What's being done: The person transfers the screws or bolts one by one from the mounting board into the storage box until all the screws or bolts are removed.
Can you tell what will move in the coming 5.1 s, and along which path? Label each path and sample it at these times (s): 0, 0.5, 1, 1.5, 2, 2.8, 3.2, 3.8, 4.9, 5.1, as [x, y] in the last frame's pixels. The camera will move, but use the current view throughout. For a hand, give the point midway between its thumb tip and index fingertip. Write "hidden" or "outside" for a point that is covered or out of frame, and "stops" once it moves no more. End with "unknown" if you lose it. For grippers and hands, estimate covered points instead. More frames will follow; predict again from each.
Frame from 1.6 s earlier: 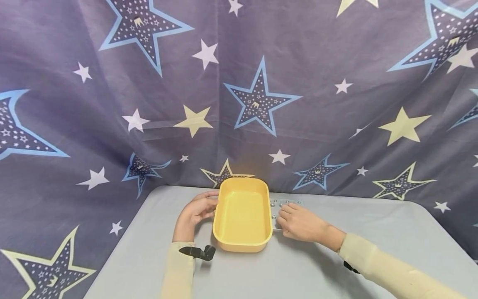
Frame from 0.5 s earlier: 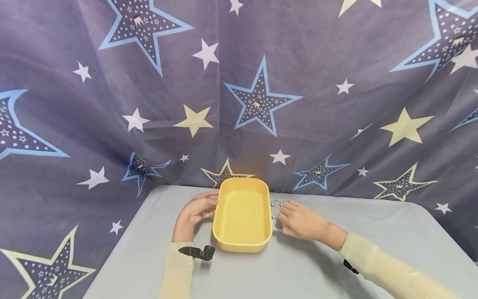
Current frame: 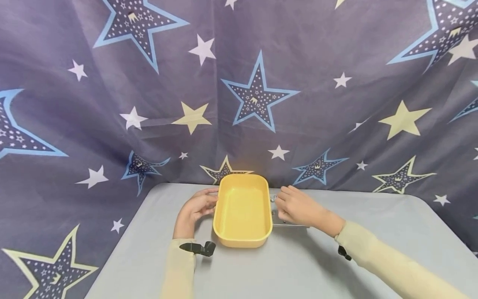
small silver bolt: hidden hidden hidden [242, 177] [237, 182] [230, 191] [229, 193] [228, 196] [226, 201] [227, 201]
right hand: [276, 208] [264, 192] [258, 182] [246, 173] [238, 178] [230, 187] [230, 187] [228, 191] [224, 192] [224, 192]

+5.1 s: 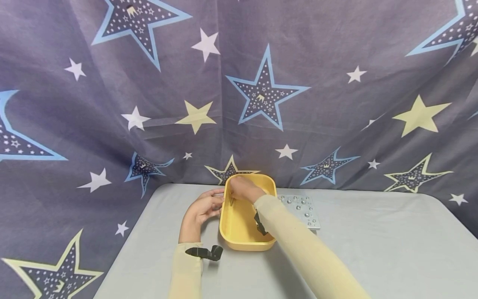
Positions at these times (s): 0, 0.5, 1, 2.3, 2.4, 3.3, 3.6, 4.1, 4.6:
right hand: [229, 193] [228, 192] [229, 193] [289, 194] [294, 197] [297, 216] [299, 223] stops

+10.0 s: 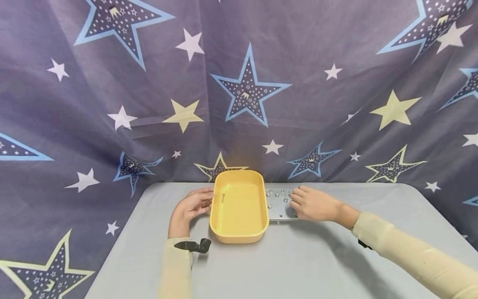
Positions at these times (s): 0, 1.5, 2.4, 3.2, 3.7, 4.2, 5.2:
small silver bolt: hidden [282, 183] hidden [243, 171] [239, 175] [233, 186] [228, 198]
right hand: [289, 206] [281, 177] [263, 167] [242, 163] [238, 168] [230, 178] [227, 193]

